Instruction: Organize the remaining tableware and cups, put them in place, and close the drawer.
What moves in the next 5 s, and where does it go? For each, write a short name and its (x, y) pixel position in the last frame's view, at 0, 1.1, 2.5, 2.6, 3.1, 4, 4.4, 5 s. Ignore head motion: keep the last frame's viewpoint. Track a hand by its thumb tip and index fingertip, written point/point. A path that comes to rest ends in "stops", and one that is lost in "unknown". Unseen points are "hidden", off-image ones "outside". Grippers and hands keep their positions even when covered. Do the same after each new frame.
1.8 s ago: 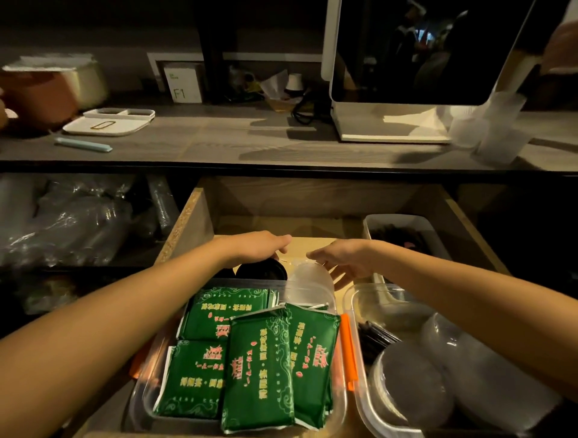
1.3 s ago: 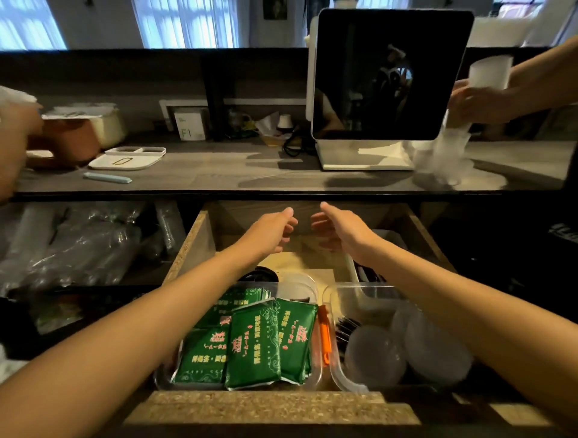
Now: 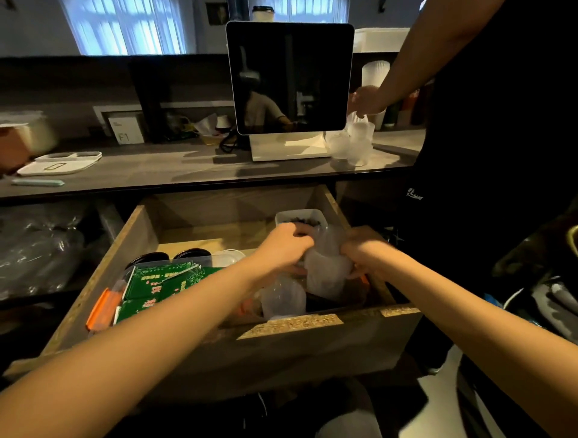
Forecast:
tall stack of clear plastic cups: (327, 266) (239, 218) (264, 253) stops
left hand: (310, 241)/(318, 237) (228, 208)/(236, 207) (231, 220)/(233, 232) (227, 223)/(228, 234) (224, 228)/(225, 237) (222, 232)/(224, 249) (221, 233)/(220, 248) (214, 189)/(228, 204)
right hand: (338, 246)/(337, 244) (251, 209)/(250, 210) (238, 228)/(239, 234) (232, 245)/(235, 245) (231, 258)/(229, 259) (237, 243)/(239, 243) (228, 259)/(231, 260) (238, 191)/(234, 194)

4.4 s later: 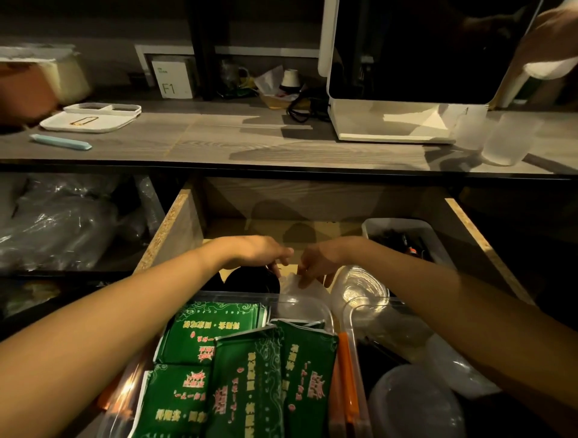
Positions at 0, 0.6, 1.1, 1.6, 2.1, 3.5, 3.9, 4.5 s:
stack of frosted plastic cups: (415, 404) (415, 404) (415, 404) (410, 394) (406, 312) (324, 253) (339, 268) (339, 268)
left hand: (293, 246)/(288, 265) (304, 190)/(321, 216) (402, 305)/(409, 326) (439, 358)/(451, 386) (412, 286)/(422, 279) (319, 223)/(324, 243) (411, 227)/(422, 235) (471, 333)/(455, 341)
right hand: (299, 285)/(301, 283) (345, 199)/(335, 202) (436, 348)/(425, 346) (440, 390)/(423, 376) (424, 289)/(425, 288) (342, 223)/(342, 241) (429, 229)/(416, 245) (526, 319)/(505, 306)

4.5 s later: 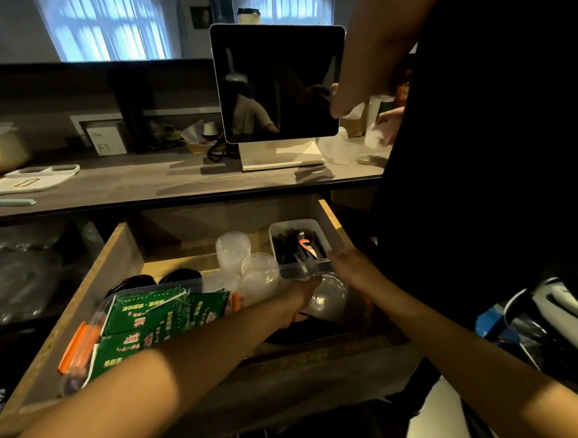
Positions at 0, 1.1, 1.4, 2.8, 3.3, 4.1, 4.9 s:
stack of frosted plastic cups: (233, 251) (233, 251) (233, 251) (221, 253) (223, 253) (190, 258) (190, 258)
short stack of clear plastic cups: (326, 296) (270, 222) (257, 214) (253, 247) (251, 247) (215, 268) (215, 268)
wooden drawer: (230, 312) (230, 312) (230, 312) (230, 312) (230, 312) (230, 312) (247, 306)
left hand: (318, 275)/(316, 285) (255, 204)/(261, 209) (237, 197)/(246, 209) (216, 240)/(220, 242) (215, 225)/(218, 241) (187, 248)/(213, 246) (202, 306)/(191, 286)
right hand: (335, 256)/(334, 254) (285, 207)/(278, 215) (269, 209)/(267, 211) (262, 242)/(261, 239) (250, 229)/(250, 224) (228, 239)/(215, 234) (242, 299)/(259, 281)

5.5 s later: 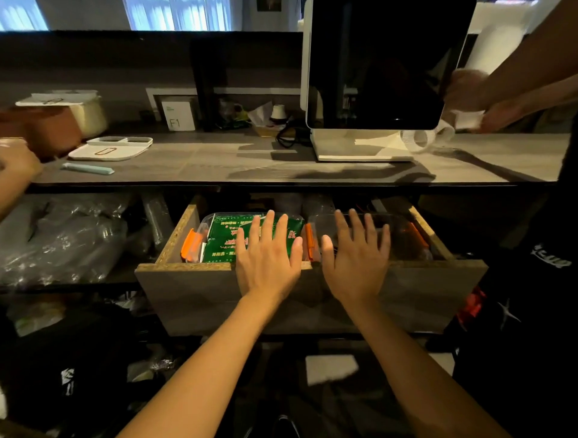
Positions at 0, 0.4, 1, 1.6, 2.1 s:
wooden drawer: (309, 271) (309, 266) (303, 244) (303, 235) (304, 232)
left hand: (296, 236)/(281, 218) (297, 221)/(284, 201) (292, 184)/(280, 183) (293, 199)/(281, 174) (289, 194)/(281, 174)
right hand: (328, 235)/(344, 214) (323, 219)/(338, 195) (314, 182)/(322, 184) (310, 188)/(320, 180) (314, 195)/(321, 175)

